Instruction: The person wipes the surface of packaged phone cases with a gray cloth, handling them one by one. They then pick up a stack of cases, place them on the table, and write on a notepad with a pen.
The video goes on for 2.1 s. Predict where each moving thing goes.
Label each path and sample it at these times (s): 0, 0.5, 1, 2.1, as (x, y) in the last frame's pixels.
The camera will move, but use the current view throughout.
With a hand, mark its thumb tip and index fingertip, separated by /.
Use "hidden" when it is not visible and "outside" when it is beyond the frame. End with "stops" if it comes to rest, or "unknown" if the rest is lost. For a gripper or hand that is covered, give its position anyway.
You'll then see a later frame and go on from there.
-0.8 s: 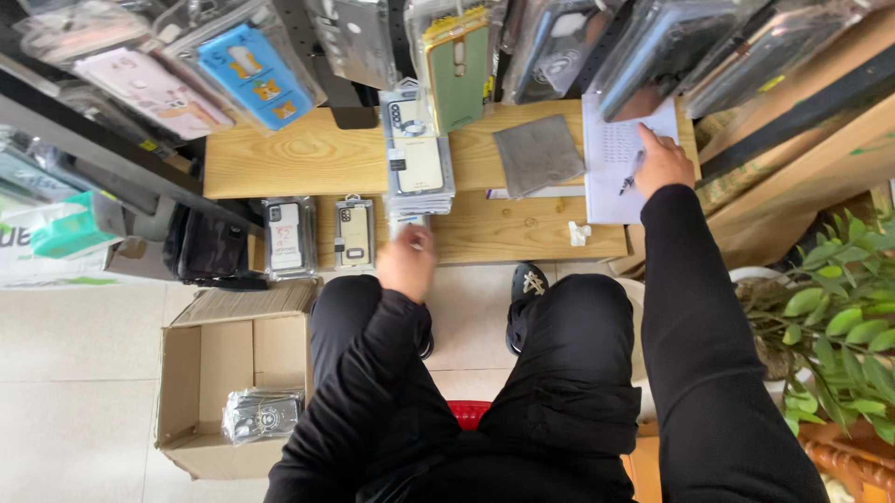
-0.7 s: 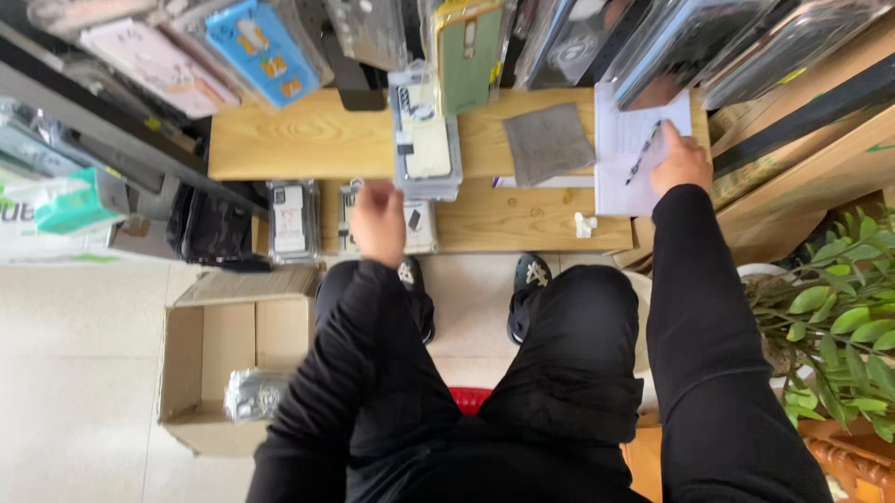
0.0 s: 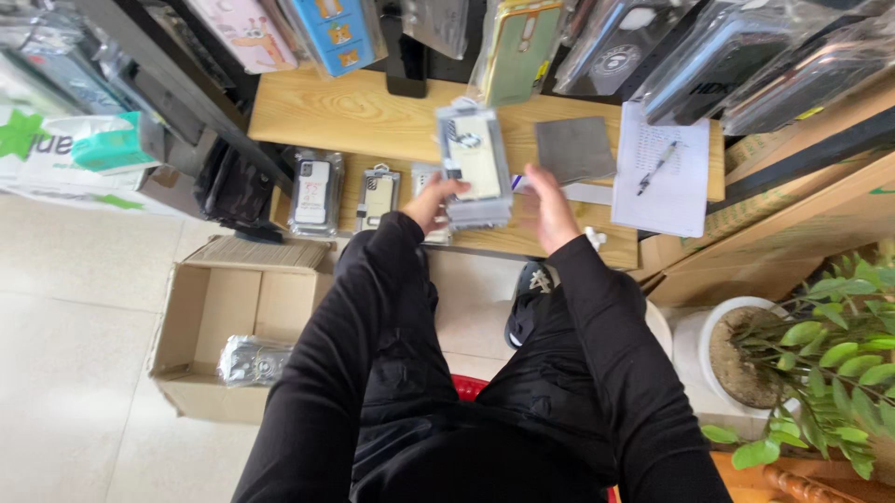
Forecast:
stack of packaged cream phone cases: (474, 162) (474, 241) (306, 254) (242, 309)
left hand: (477, 190)/(444, 173) (282, 298)/(267, 289) (230, 340)/(215, 346) (229, 316)/(223, 319)
right hand: (528, 173)/(537, 172) (507, 249)/(486, 230) (325, 273)/(316, 236) (343, 331)/(351, 317)

